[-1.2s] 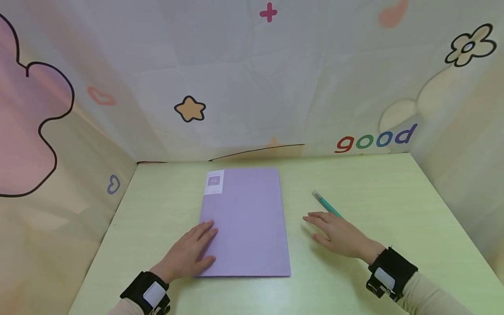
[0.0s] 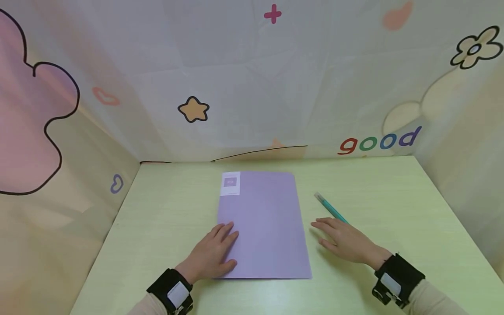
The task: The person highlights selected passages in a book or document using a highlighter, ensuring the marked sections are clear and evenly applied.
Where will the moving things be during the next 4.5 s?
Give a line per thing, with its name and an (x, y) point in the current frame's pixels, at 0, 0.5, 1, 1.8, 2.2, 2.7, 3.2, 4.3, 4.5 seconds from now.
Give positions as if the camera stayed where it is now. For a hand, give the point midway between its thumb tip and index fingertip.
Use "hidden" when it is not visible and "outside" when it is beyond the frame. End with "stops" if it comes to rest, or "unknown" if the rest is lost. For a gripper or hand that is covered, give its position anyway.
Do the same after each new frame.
purple folder with clipped pages: (262, 224) (275, 226) (281, 226) (291, 226) (295, 226) (294, 225) (295, 223) stops
left hand: (242, 241) (253, 242) (260, 243) (271, 243) (274, 243) (271, 243) (266, 241) (258, 234) (259, 232)
right hand: (315, 228) (320, 229) (326, 231) (332, 231) (335, 230) (336, 228) (339, 220) (337, 223) (337, 219)

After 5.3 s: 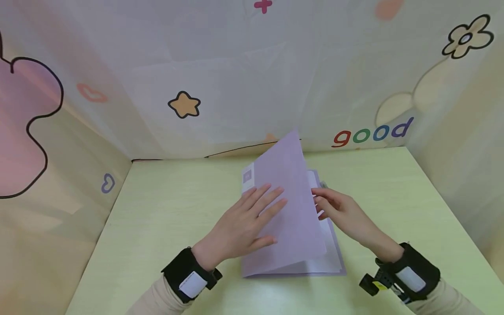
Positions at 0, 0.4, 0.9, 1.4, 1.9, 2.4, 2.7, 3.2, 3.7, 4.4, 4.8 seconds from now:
purple folder with clipped pages: (283, 217) (277, 220) (273, 223) (273, 223) (273, 221) (272, 220) (269, 222) (263, 223) (248, 220) (244, 222) (243, 224)
left hand: (282, 216) (294, 217) (290, 225) (291, 224) (291, 221) (286, 216) (266, 208) (231, 202) (186, 208) (171, 231) (181, 238)
right hand: (312, 194) (297, 197) (298, 203) (300, 213) (301, 243) (302, 247) (303, 245) (306, 244) (313, 241) stops

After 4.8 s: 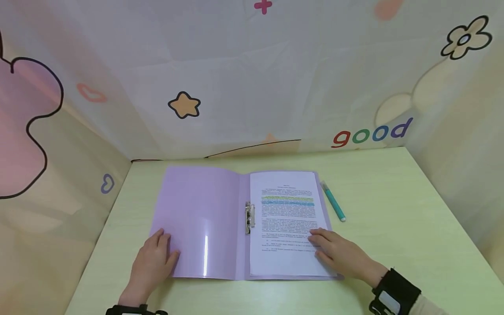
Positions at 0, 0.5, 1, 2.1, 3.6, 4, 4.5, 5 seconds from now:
left hand: (181, 238) (205, 238) (226, 241) (234, 247) (233, 243) (234, 241) (235, 241) (240, 240)
right hand: (312, 240) (311, 240) (307, 239) (279, 251) (280, 248) (283, 247) (284, 245) (296, 229)

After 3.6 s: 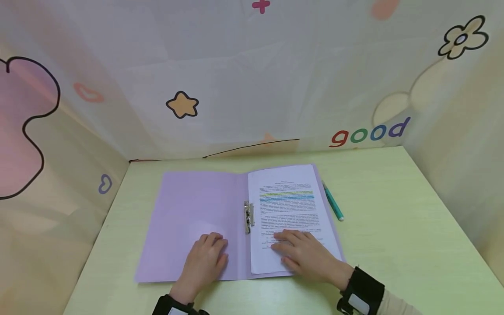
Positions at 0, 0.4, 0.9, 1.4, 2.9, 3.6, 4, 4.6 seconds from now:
left hand: (231, 242) (232, 241) (234, 240) (239, 240) (262, 247) (264, 247) (264, 247) (263, 240)
right hand: (279, 247) (281, 246) (282, 244) (294, 228) (329, 192) (330, 195) stops

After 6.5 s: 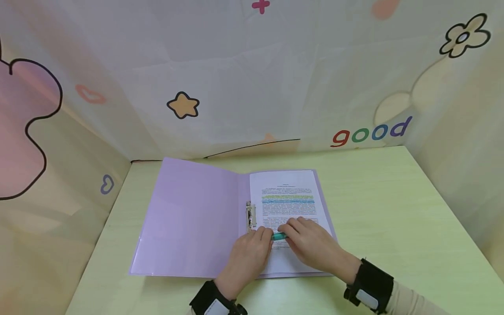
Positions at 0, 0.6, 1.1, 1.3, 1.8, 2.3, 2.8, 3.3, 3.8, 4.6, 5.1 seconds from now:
teal highlighter: (283, 235) (285, 241) (287, 243) (287, 243) (287, 245) (289, 243) (294, 237) (301, 229) (307, 223) (310, 218) (309, 218)
left hand: (274, 233) (275, 238) (277, 241) (278, 241) (278, 242) (272, 239) (266, 237) (259, 236) (266, 245) (291, 281) (290, 285)
right hand: (284, 230) (285, 239) (286, 241) (285, 242) (286, 243) (290, 240) (292, 235) (301, 226) (307, 220) (308, 216) (308, 215)

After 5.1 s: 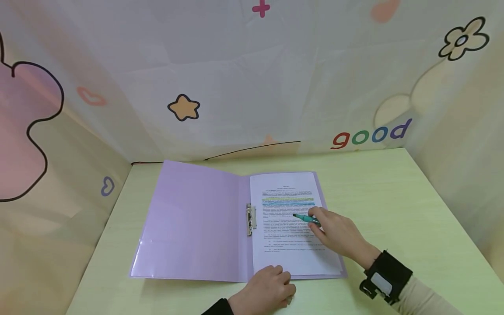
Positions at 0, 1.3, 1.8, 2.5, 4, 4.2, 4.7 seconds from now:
teal highlighter: (310, 220) (304, 216) (303, 218) (296, 214) (283, 210) stops
left hand: (290, 288) (278, 266) (274, 260) (273, 253) (270, 251) stops
right hand: (309, 217) (306, 215) (304, 216) (294, 210) (282, 208) stops

